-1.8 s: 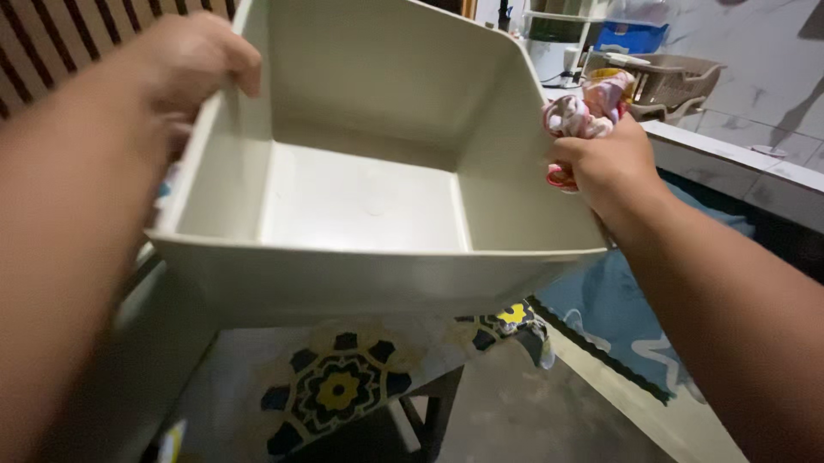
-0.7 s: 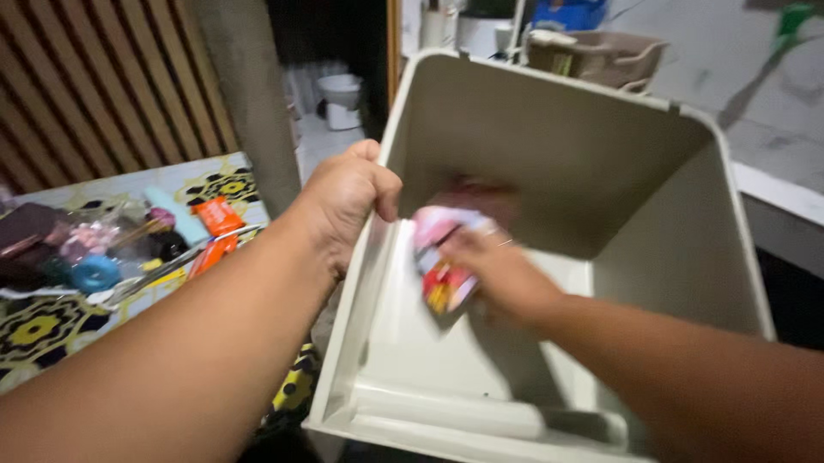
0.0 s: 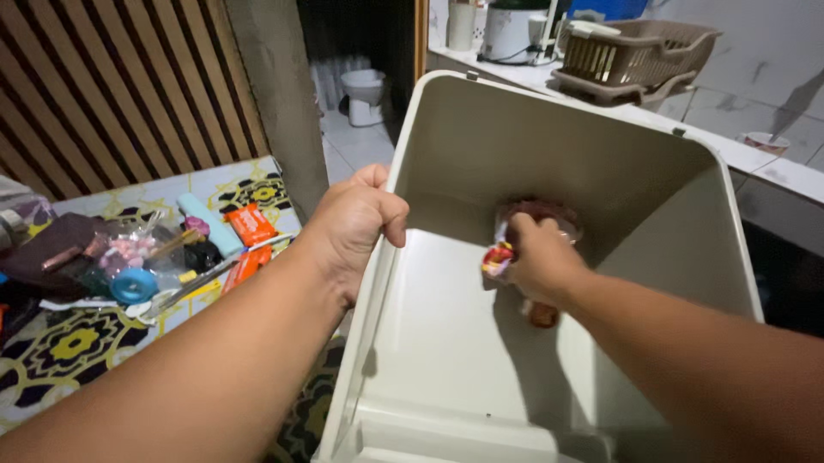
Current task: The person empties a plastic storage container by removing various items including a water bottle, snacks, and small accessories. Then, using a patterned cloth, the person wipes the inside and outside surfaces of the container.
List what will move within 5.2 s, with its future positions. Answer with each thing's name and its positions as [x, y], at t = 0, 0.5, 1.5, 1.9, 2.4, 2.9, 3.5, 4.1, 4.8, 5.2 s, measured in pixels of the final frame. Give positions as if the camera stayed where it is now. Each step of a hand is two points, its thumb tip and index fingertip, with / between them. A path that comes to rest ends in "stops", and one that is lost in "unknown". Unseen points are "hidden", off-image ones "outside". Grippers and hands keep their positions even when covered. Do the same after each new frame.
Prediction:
beige plastic storage container: [547, 283] [523, 292] outside outside outside [127, 438] [313, 411] [617, 401] [650, 281] [639, 279]
pink patterned cloth: [521, 255] [425, 279] outside outside outside outside [301, 315] [460, 305] [538, 271] [486, 275]
left hand: [398, 234]/[394, 195] [389, 251]/[386, 217] outside outside [12, 328]/[10, 341] [55, 321]/[90, 320] [175, 309]/[176, 246] [437, 290]/[432, 235] [465, 217]/[462, 166] [464, 213]/[457, 165]
right hand: [497, 280]/[507, 231] [403, 234]/[394, 250] outside outside outside outside [277, 300]/[277, 296] [441, 294]/[446, 280] [534, 312]/[516, 264] [499, 324]/[469, 279]

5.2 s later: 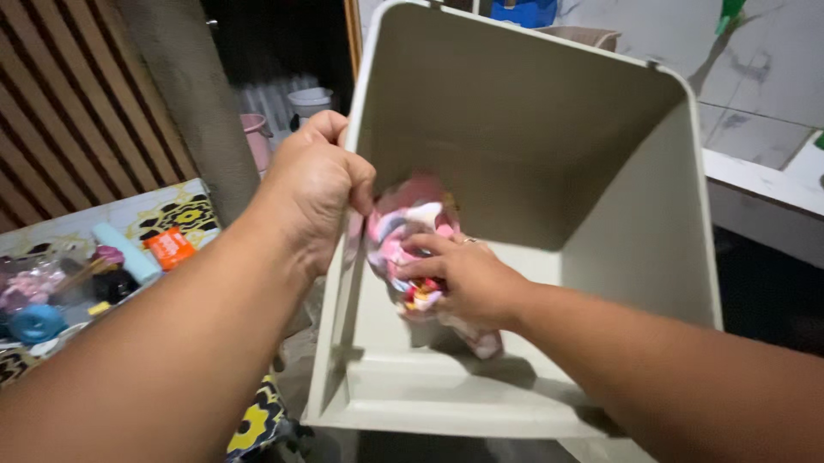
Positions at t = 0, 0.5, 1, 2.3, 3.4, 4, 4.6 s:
beige plastic storage container: [521, 231] [534, 251] [541, 221] [470, 187] [453, 317] [455, 273] [450, 252]
pink patterned cloth: [415, 255] [410, 235] [400, 267] [420, 310] [561, 250] [572, 183] [584, 192]
left hand: [371, 191]/[359, 150] [380, 209]/[369, 165] [383, 182]/[364, 144] [353, 176]/[328, 143] [387, 227]/[358, 181] [424, 188]/[392, 199] [436, 143]/[389, 171]
right hand: [432, 298]/[398, 259] [417, 285]/[386, 265] [427, 329]/[377, 310] [478, 322]/[456, 328] [520, 261]/[500, 243] [562, 198]/[560, 159] [574, 198]/[565, 189]

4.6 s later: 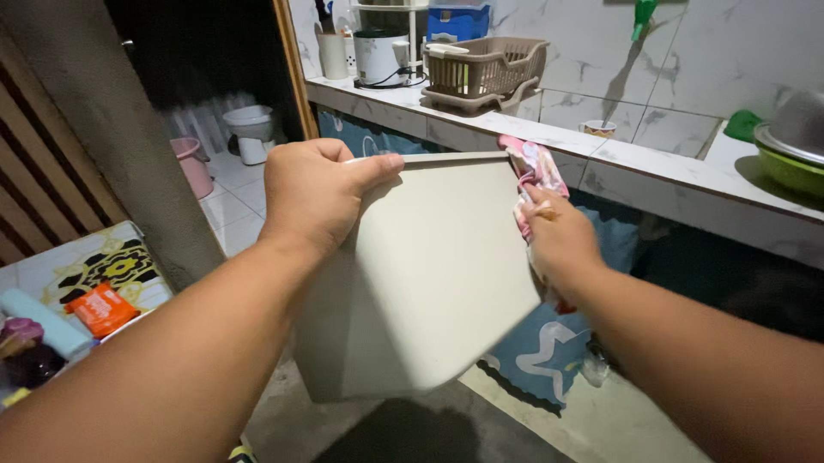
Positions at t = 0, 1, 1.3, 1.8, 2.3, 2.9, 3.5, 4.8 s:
beige plastic storage container: [418, 270] [423, 327] [438, 300] [461, 314] [447, 301] [413, 291] [403, 297] [474, 288]
pink patterned cloth: [536, 193] [436, 239] [514, 231] [635, 254] [599, 242] [550, 253] [547, 267] [673, 199]
left hand: [391, 165]/[348, 199] [392, 176]/[406, 204] [379, 179]/[376, 208] [356, 224]/[354, 236] [410, 195]/[393, 211] [388, 177]/[357, 208] [400, 168]/[377, 191] [348, 160]/[360, 178]
right hand: [527, 200]/[519, 191] [400, 217]/[423, 205] [482, 185]/[490, 194] [615, 175]/[593, 191] [628, 191]/[610, 204] [518, 232]/[537, 200] [532, 239]/[530, 251] [653, 177]/[633, 191]

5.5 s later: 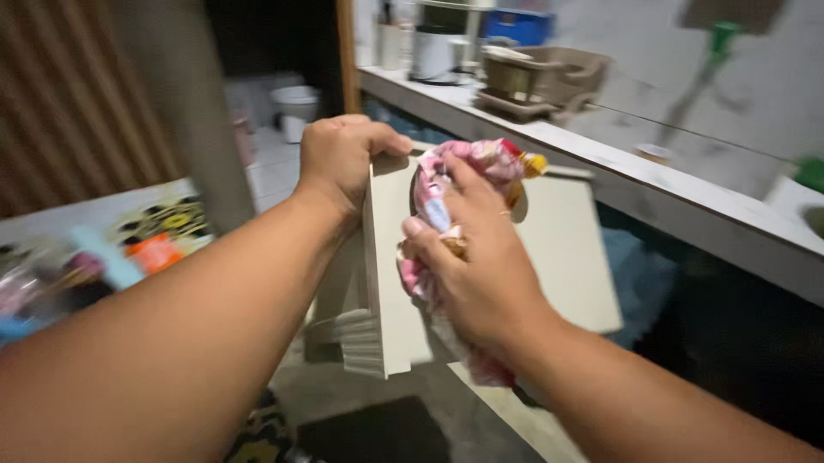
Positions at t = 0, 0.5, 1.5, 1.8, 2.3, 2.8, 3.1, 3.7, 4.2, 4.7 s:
beige plastic storage container: [463, 257] [379, 221] [357, 279] [379, 283] [319, 349] [109, 384] outside outside outside outside
pink patterned cloth: [453, 225] [418, 179] [410, 213] [467, 213] [470, 277] [299, 285] outside outside outside outside
left hand: [395, 142]/[395, 146] [278, 112]/[273, 112] [231, 178]/[241, 176] [309, 153]/[296, 178] [332, 173]/[286, 222] outside outside outside outside outside
right hand: [415, 233]/[430, 183] [378, 183]/[379, 139] [378, 211]/[373, 181] [437, 211]/[440, 175] [453, 250]/[460, 207] [263, 241]/[264, 185] outside outside outside outside

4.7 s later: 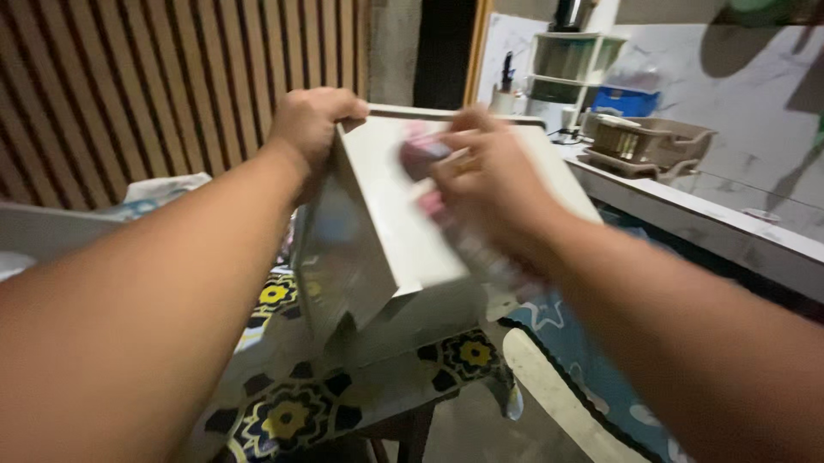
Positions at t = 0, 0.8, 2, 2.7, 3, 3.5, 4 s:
pink patterned cloth: [444, 193] [439, 206] [511, 200] [447, 222] [553, 196] [540, 203] [514, 210]
right hand: [434, 163]/[429, 146] [413, 175]/[430, 160] [488, 159]/[505, 158] [432, 159]/[442, 120] [528, 143]/[553, 134] [518, 159]/[530, 164] [493, 165]/[513, 162]

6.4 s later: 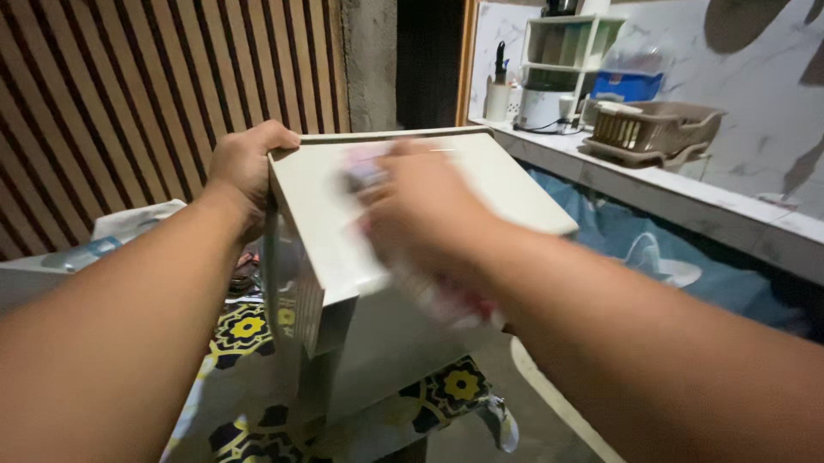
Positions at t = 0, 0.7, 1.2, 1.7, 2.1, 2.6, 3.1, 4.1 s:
beige plastic storage container: [406, 264] [406, 273] [400, 253] [405, 253] [396, 259] [390, 246] [390, 250] [401, 255]
pink patterned cloth: [399, 231] [457, 217] [535, 196] [520, 189] [483, 195] [480, 195] [485, 193] [502, 190]
left hand: [289, 136]/[298, 144] [336, 146]/[332, 163] [397, 140]/[393, 133] [396, 142]/[399, 135] [391, 144]/[393, 131] [391, 139]/[393, 126] [394, 144]/[397, 130] [399, 145]/[399, 135]
right hand: [386, 221]/[392, 199] [438, 182]/[434, 167] [492, 168]/[496, 162] [481, 166]/[488, 165] [455, 179]/[448, 175] [444, 174]/[445, 180] [445, 170]/[439, 171] [466, 166]/[465, 166]

